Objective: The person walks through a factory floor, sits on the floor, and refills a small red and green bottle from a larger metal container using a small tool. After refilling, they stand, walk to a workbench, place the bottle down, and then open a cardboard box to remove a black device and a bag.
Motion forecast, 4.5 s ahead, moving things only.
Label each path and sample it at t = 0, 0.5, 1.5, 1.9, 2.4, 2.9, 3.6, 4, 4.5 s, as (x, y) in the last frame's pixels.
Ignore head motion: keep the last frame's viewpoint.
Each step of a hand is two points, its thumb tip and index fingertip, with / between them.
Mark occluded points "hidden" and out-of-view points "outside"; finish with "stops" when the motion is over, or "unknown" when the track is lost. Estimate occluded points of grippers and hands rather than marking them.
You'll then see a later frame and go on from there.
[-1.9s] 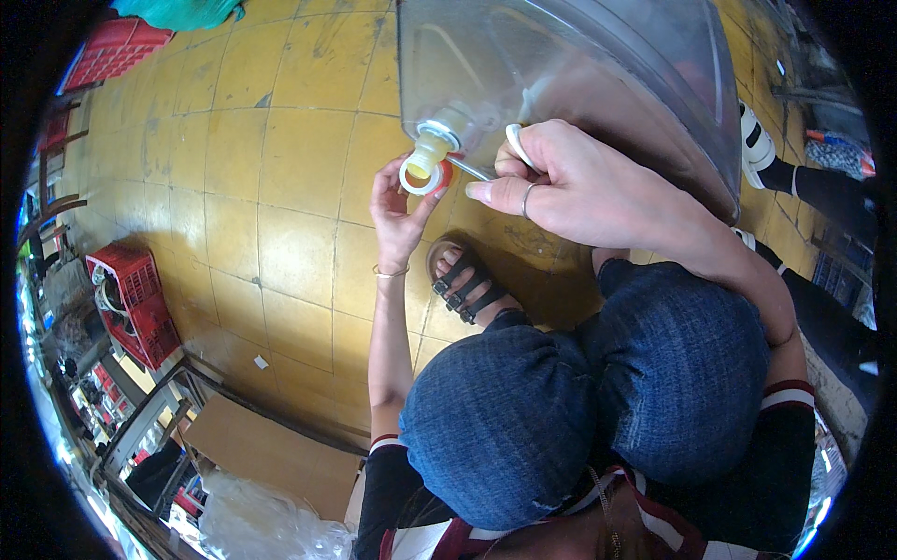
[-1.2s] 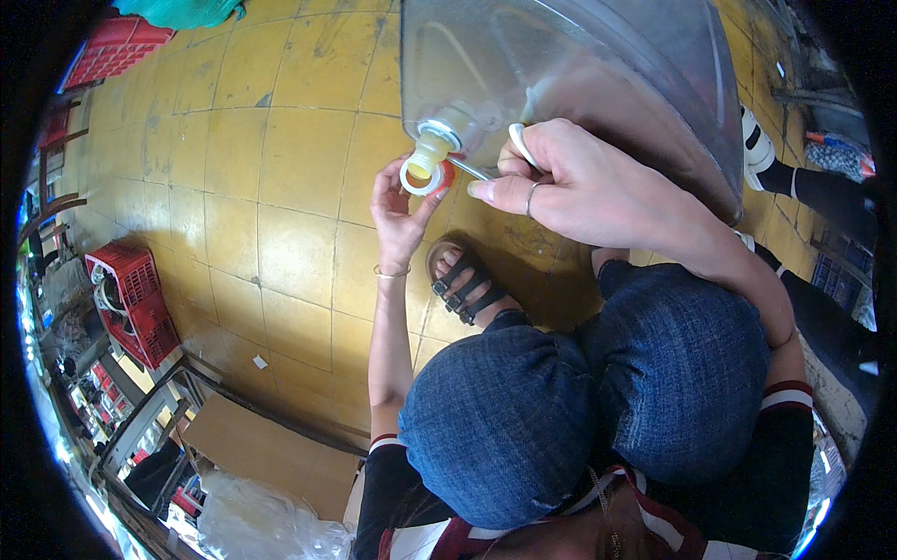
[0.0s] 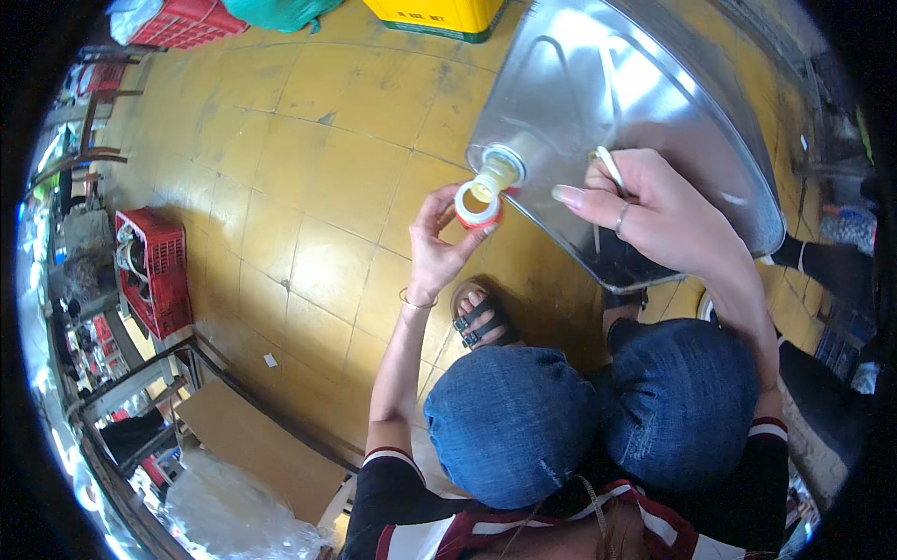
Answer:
small plastic bottle with red label: (479, 210) (510, 168) (601, 33) outside outside (547, 56) (622, 118) (623, 109) (637, 145)
large silver metal can: (624, 147) (674, 101) (717, 38) (707, 27) (694, 41) stops
green nozzle cap: hidden hidden (722, 173) (722, 173) (722, 173) (689, 175) (748, 85) (689, 68) (691, 83)
left hand: (493, 228)/(467, 189) (524, 188)/(496, 136) (616, 35)/outside outside unknown
right hand: (561, 200)/(625, 214) (653, 87)/(686, 119) outside outside unknown

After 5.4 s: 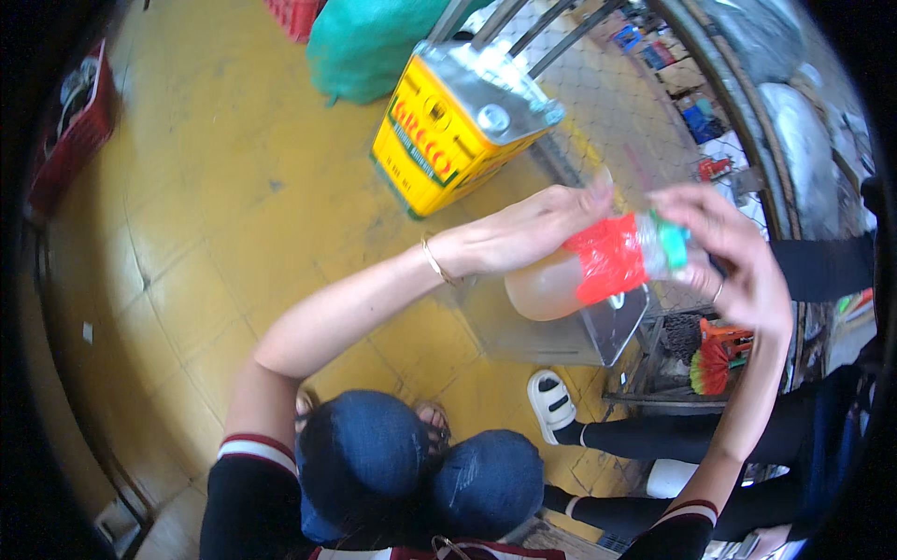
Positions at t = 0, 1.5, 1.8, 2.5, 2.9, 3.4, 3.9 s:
small plastic bottle with red label: (586, 266) (514, 134) (495, 284) (466, 280) (427, 264) (410, 297) (419, 307)
green nozzle cap: (673, 244) (562, 60) (553, 222) (520, 258) (472, 246) (432, 276) (429, 289)
left hand: (619, 213)/(613, 231) (543, 99)/(533, 71) (480, 293)/(525, 250) (491, 323)/(493, 282) (457, 296)/(455, 247) (440, 322)/(437, 275) (438, 334)/(440, 297)
right hand: (669, 285)/(653, 212) (627, 139)/(637, 100) (575, 292)/(525, 181) (519, 295)/(497, 231) (453, 289)/(486, 194) (438, 308)/(455, 248) (585, 218)/(594, 177)

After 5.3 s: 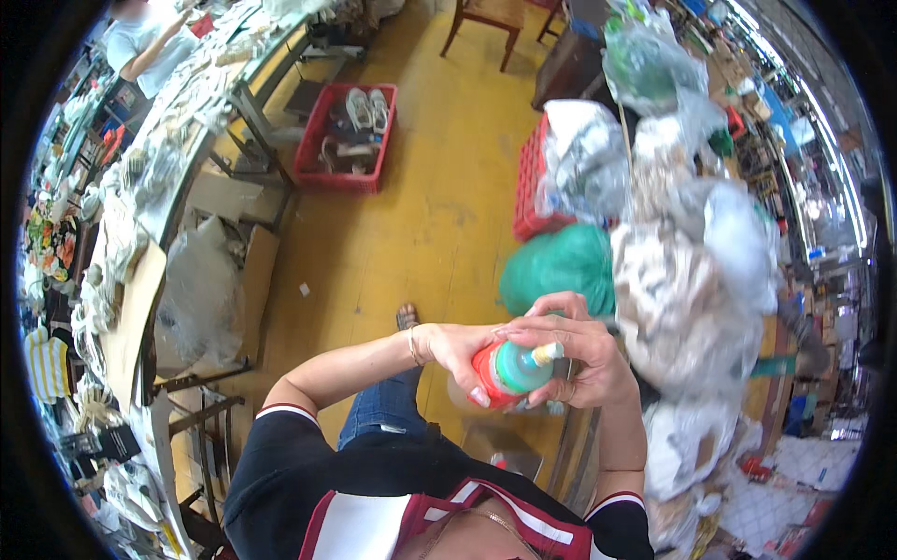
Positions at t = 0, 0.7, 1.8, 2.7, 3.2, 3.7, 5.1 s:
small plastic bottle with red label: (488, 375) (506, 2) outside outside outside outside outside
green nozzle cap: (526, 364) outside outside outside outside outside outside
left hand: (486, 410)/(534, 381) (508, 14)/(525, 22) outside outside outside outside outside
right hand: (529, 413)/(514, 336) outside outside outside outside outside outside

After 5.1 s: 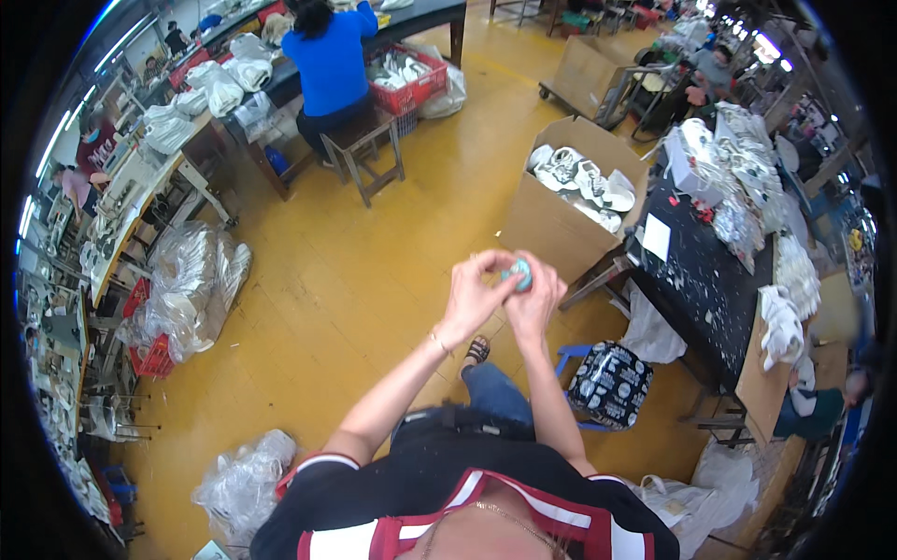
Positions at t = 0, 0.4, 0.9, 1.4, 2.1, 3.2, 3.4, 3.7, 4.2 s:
small plastic bottle with red label: (513, 280) (513, 108) (523, 45) (516, 11) outside outside outside outside outside
green nozzle cap: (519, 274) (514, 100) (523, 39) (515, 7) outside outside outside outside outside
left hand: (518, 281)/(514, 261) (512, 98)/(509, 91) (518, 33)/(518, 33) (512, 2)/(512, 2) outside outside outside outside outside
right hand: (511, 277)/(520, 257) (505, 109)/(514, 91) (517, 46)/(525, 38) (511, 12)/(515, 8) outside outside outside outside outside

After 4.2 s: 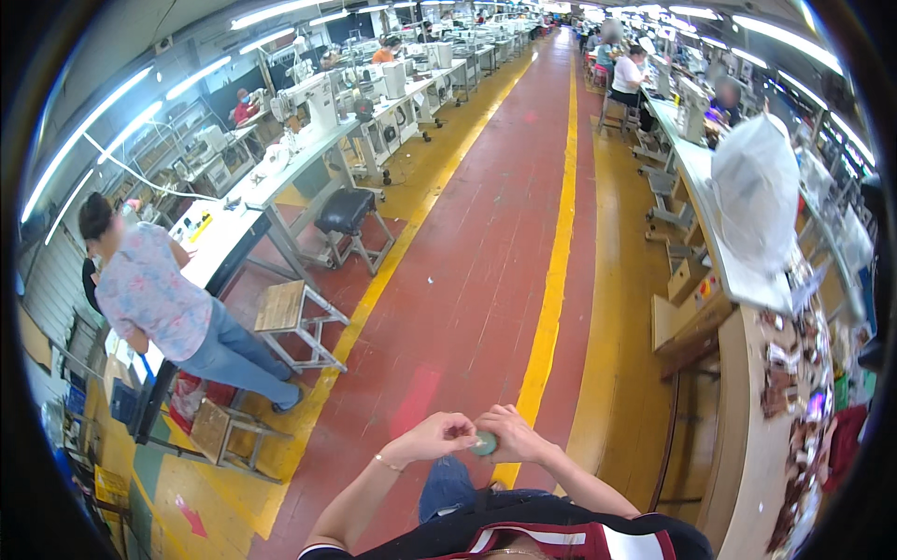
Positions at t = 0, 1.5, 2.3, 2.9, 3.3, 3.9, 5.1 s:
small plastic bottle with red label: (484, 447) (506, 89) (514, 65) (522, 50) (521, 48) (525, 43) (530, 39)
green nozzle cap: (484, 442) (505, 85) (513, 62) (524, 47) (523, 45) (525, 40) (531, 38)
left hand: (474, 440)/(471, 439) (502, 80)/(501, 82) (511, 58)/(510, 58) (524, 49)/(525, 50) (523, 49)/(519, 47) (528, 43)/(524, 43) (530, 40)/(531, 39)
right hand: (483, 458)/(474, 432) (504, 90)/(503, 87) (512, 65)/(512, 64) (523, 45)/(523, 45) (524, 43)/(525, 43) (525, 37)/(526, 37) (533, 36)/(534, 37)

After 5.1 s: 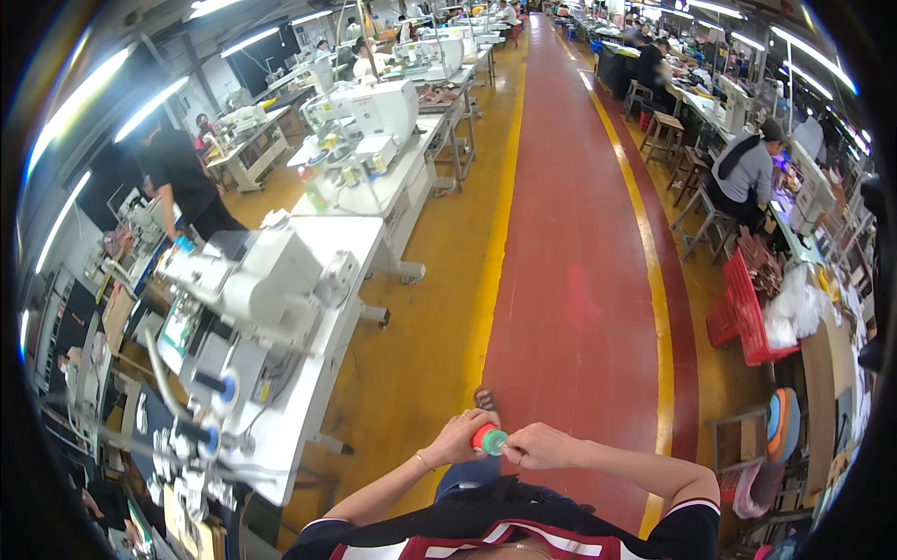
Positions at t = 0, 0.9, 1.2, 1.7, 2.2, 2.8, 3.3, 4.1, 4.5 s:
small plastic bottle with red label: (482, 438) (540, 132) (537, 106) (547, 79) (541, 54) (543, 35) (540, 30) (535, 27) (529, 21)
green nozzle cap: (493, 441) (547, 123) (542, 99) (552, 75) (543, 50) (544, 31) (541, 27) (537, 26) (530, 20)
left hand: (486, 455)/(494, 427) (543, 137)/(539, 129) (540, 109)/(536, 105) (547, 81)/(547, 78) (544, 54)/(545, 53) (545, 35)/(541, 34) (542, 30)/(539, 29) (536, 28)/(534, 26) (530, 22)/(528, 20)
right hand: (508, 457)/(518, 459) (554, 115)/(560, 116) (546, 92)/(552, 94) (556, 71)/(560, 74) (544, 46)/(546, 47) (546, 27)/(546, 27) (543, 24)/(543, 24) (540, 24)/(541, 24) (533, 18)/(533, 19)

